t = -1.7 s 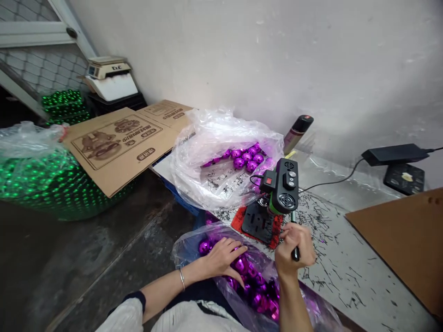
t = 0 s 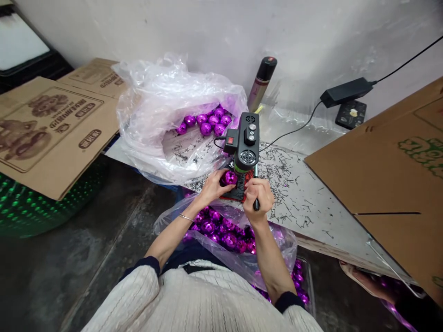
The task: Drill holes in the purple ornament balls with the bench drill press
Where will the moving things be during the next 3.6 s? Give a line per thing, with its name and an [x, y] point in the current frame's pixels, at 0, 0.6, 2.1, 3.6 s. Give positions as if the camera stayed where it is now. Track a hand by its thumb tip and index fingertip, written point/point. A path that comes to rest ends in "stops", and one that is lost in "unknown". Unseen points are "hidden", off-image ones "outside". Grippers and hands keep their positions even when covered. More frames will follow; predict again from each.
purple ornament ball: [230, 177] [230, 175] [234, 180] [221, 220]
drill press lever with black grip: [256, 200] [266, 194] [253, 202] [259, 197]
left hand: [234, 186]/[229, 170] [233, 183]/[230, 168] [238, 188]/[234, 170] [227, 237]/[226, 213]
right hand: [251, 187]/[243, 195] [259, 177]/[251, 188] [249, 192]/[242, 195] [256, 183]/[246, 193]

